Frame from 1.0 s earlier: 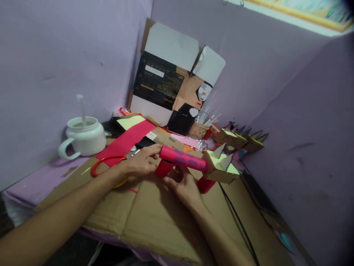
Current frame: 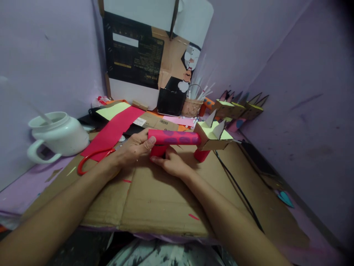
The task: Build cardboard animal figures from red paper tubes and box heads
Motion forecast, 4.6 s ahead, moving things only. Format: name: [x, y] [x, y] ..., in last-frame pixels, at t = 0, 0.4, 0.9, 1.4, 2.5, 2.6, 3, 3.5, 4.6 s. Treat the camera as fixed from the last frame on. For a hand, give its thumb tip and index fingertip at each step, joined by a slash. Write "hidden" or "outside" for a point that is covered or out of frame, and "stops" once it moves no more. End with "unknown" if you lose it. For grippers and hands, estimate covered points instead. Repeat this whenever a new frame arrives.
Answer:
right hand: [151, 157]/[151, 150] [150, 156]/[151, 151] [151, 157]/[151, 152] [194, 174]/[196, 178] [201, 158]/[200, 152] [201, 158]/[200, 152] stops

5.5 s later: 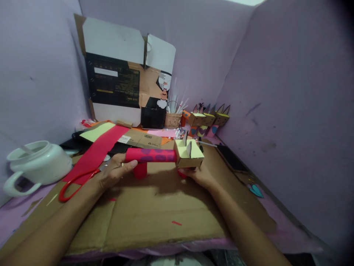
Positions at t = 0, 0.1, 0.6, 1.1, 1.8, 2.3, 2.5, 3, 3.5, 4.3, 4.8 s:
left hand: [139, 161]/[144, 166] [139, 161]/[145, 165] [139, 161]/[147, 157] [138, 161]/[147, 159] [138, 161]/[145, 160] [138, 161]/[145, 159] [138, 162]/[145, 159] [138, 162]/[146, 158] stops

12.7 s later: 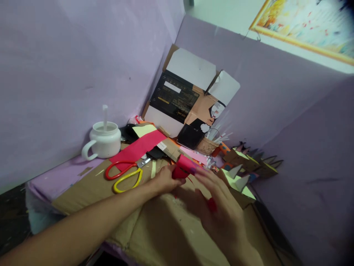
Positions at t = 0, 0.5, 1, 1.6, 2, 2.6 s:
red paper tube animal figure with a cardboard box head: [210, 177] [205, 178] [204, 176] [206, 177] [205, 178] [237, 175]
left hand: [184, 182]/[183, 175] [183, 181]/[180, 175] [183, 179]/[181, 168] [187, 179]/[185, 168] [183, 179]/[183, 169] [182, 163]/[174, 155]
right hand: [201, 192]/[194, 179] [220, 211]/[223, 197] [217, 207]/[220, 197] [218, 210]/[222, 202] [217, 210]/[219, 202] [236, 201]/[237, 196]

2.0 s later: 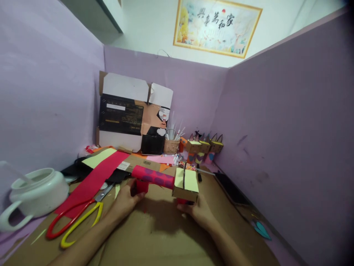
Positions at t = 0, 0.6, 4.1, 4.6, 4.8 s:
red paper tube animal figure with a cardboard box head: [164, 181] [188, 165] hidden hidden hidden
left hand: [145, 192]/[144, 182] [136, 179]/[132, 172] unknown
right hand: [178, 206]/[181, 196] [191, 188]/[194, 182] unknown

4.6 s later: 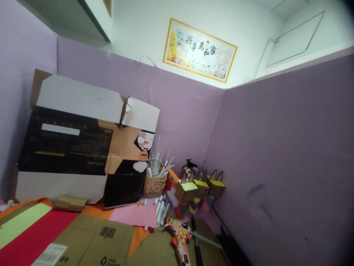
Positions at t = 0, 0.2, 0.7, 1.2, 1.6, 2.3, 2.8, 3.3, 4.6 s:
red paper tube animal figure with a cardboard box head: hidden hidden outside [211, 247] outside outside outside outside outside

